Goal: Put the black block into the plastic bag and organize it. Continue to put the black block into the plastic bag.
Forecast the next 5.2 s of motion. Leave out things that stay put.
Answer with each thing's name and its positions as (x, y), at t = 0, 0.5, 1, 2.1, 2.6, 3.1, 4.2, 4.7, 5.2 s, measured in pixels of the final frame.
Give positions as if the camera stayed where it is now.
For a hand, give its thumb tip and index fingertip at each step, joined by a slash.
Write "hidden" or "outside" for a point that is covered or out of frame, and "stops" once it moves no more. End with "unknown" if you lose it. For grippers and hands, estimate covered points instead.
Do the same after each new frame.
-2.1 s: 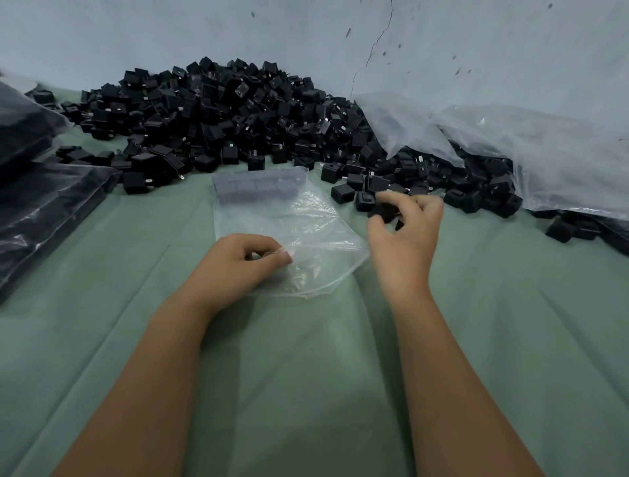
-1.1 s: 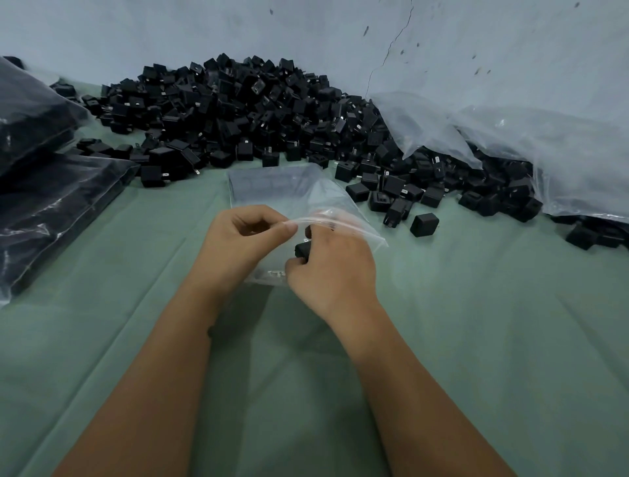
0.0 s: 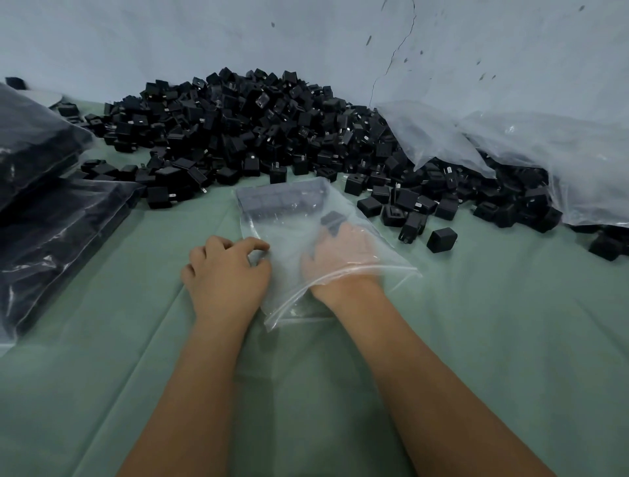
clear zip plastic bag: (310, 248) (307, 246) (310, 249) (306, 253) (314, 262) (303, 238) (306, 249) (306, 249) (294, 249)
black plug block: (441, 240) (441, 240) (441, 240) hidden (421, 242) (299, 281) (281, 262) (251, 229) (250, 227)
left hand: (259, 255)/(266, 241) (260, 255)/(268, 243) (260, 254)/(269, 244) (240, 245)/(248, 227) (339, 319)/(337, 274) (297, 271)/(300, 272) (233, 255)/(234, 234) (227, 260)/(241, 230) (208, 266)/(240, 243)

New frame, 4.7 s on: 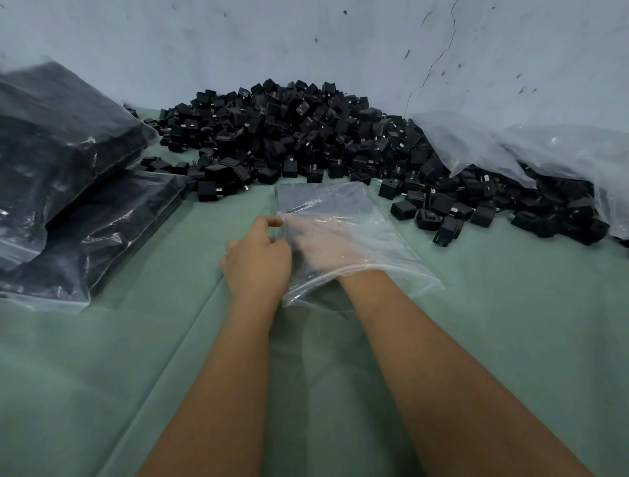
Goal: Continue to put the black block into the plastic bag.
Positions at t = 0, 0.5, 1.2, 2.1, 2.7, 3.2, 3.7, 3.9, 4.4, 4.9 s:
clear zip plastic bag: (342, 244) (333, 240) (343, 251) (334, 233) (343, 244) (338, 248) stops
black plug block: (448, 230) (448, 230) (442, 232) (330, 262) (338, 262) (336, 250) (312, 231) (301, 228) (304, 224) (307, 221)
left hand: (269, 248)/(282, 222) (251, 252)/(280, 234) (355, 250)/(351, 245) (329, 245)/(332, 256) (341, 243)/(351, 243) (262, 221)/(278, 214) (274, 234)/(287, 230) (271, 236)/(287, 230) (299, 231)/(316, 218) (306, 249)/(317, 242)
right hand: (289, 250)/(288, 222) (346, 258)/(346, 267) (437, 236)/(434, 216) (326, 266)/(332, 247) (326, 259)/(329, 266) (327, 274)/(338, 289) (311, 243)/(314, 235) (309, 235)/(300, 225) (303, 242)/(302, 242) (402, 168)/(399, 195)

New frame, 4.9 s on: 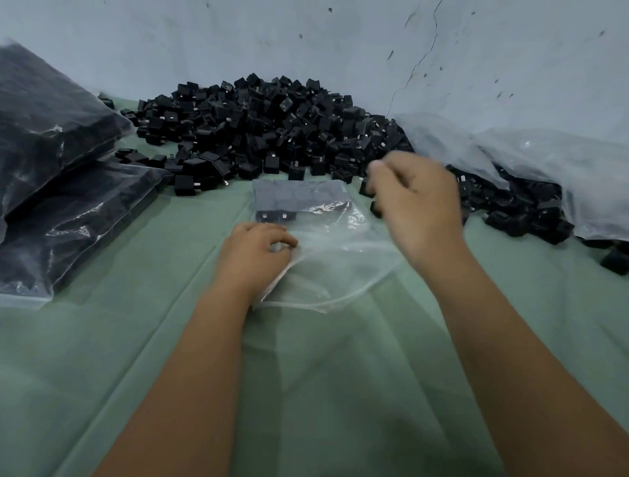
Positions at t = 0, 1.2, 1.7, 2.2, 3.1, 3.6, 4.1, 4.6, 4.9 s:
black plug block: hidden (343, 253) (342, 244) (323, 272) (323, 229) (311, 229) (306, 218) stops
left hand: (284, 245)/(296, 238) (337, 285)/(350, 290) (334, 270)/(332, 276) (332, 239)/(335, 234) (250, 232)/(255, 221) (250, 226)/(258, 224) (249, 224)/(260, 226) (307, 233)/(315, 209) (306, 244)/(310, 235)
right hand: (376, 166)/(374, 192) (355, 233)/(347, 245) (344, 232)/(349, 220) (328, 260)/(335, 259) (310, 256)/(312, 240) (304, 241)/(300, 230) (300, 238)/(297, 240) (298, 253)/(304, 244) (293, 240)/(312, 284)

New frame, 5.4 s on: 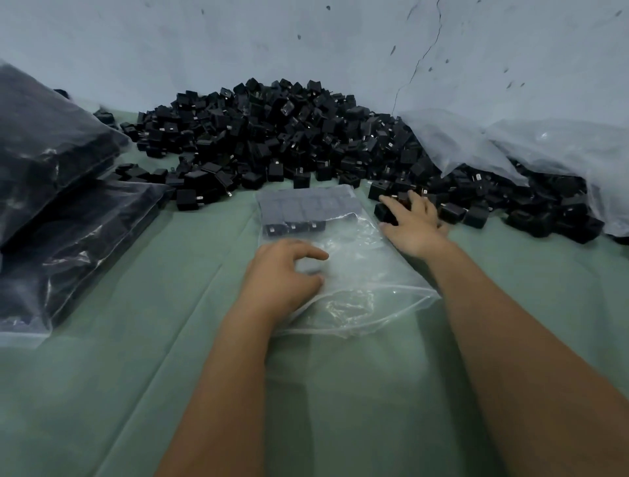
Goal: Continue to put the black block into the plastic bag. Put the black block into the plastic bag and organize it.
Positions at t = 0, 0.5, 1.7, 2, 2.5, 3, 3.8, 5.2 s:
black plug block: (386, 211) (436, 228) (348, 284) (343, 265) (352, 253) (342, 238) (341, 230) hidden
black plug block: (405, 222) (405, 222) (405, 222) (405, 222) (405, 222) (405, 222) (425, 252) (336, 277)
left hand: (320, 275)/(330, 255) (333, 273)/(340, 265) (278, 216)/(307, 235) (246, 227)/(274, 231) (257, 235)/(275, 232) (269, 236)/(281, 235) (343, 270)/(352, 262) (342, 256)/(351, 245)
right hand: (381, 222)/(380, 196) (426, 230)/(439, 216) (348, 279)/(351, 286) (361, 286)/(344, 279) (352, 260)/(349, 269) (332, 261)/(336, 264) (418, 260)/(424, 232) (339, 281)/(342, 251)

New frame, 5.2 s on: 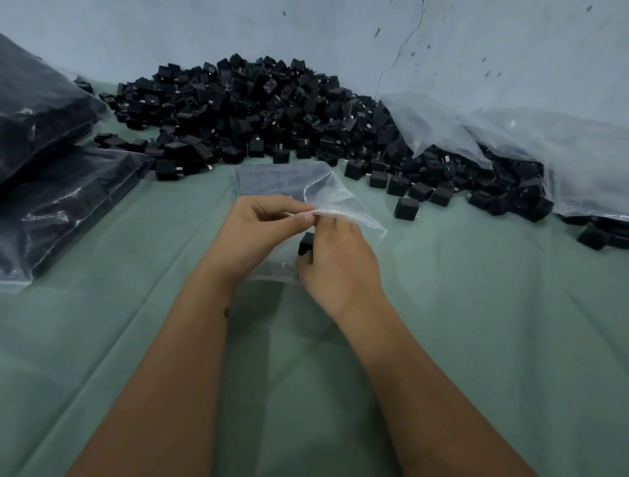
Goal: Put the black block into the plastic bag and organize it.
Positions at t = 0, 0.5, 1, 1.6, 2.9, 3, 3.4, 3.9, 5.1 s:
black plug block: (307, 244) (310, 241) (308, 249) (316, 224) (327, 200) (326, 199) (328, 199) (331, 200) (320, 196)
left hand: (308, 219)/(317, 210) (232, 181)/(266, 191) (230, 186)/(261, 195) (236, 200)/(253, 197) (247, 221)/(246, 210) (246, 222)/(246, 210) (247, 222)/(248, 210) (247, 222)/(248, 210) (251, 217)/(251, 209)
right hand: (307, 245)/(312, 218) (311, 240)/(318, 262) (300, 249)/(301, 243) (298, 254)/(305, 264) (303, 227)/(323, 209) (305, 224)/(320, 214) (304, 224)/(326, 194) (310, 223)/(327, 215) (310, 219)/(332, 187)

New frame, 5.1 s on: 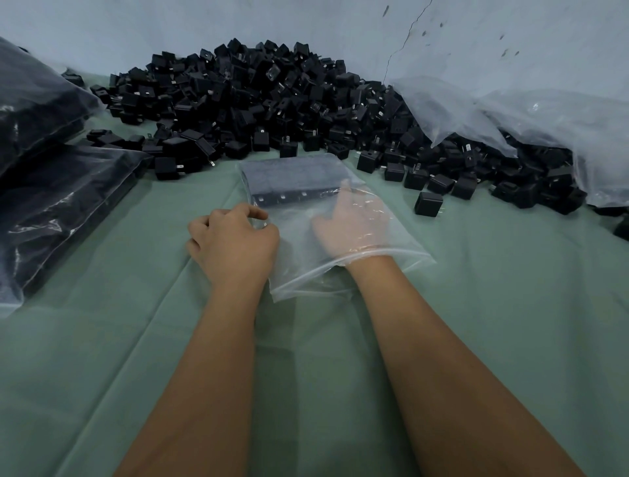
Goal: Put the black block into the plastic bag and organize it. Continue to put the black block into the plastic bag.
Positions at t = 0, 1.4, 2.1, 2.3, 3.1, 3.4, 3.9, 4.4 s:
clear zip plastic bag: (319, 224) (321, 224) (318, 226) (306, 213) (313, 222) (314, 220) (304, 218) (309, 216)
black plug block: (429, 204) (429, 204) (429, 204) (429, 204) (421, 209) (423, 200) (360, 215) (305, 258)
left hand: (262, 219)/(261, 210) (262, 225)/(264, 213) (295, 235)/(317, 224) (282, 220)/(303, 215) (318, 242)/(312, 221) (333, 254)/(330, 241) (315, 240)/(328, 242) (304, 223)/(303, 221)
right hand: (325, 219)/(346, 182) (319, 224)/(323, 226) (329, 207)/(330, 196) (317, 217)/(320, 189) (410, 209)/(424, 205) (414, 208)/(441, 198) (353, 219)/(376, 187) (307, 244)/(320, 240)

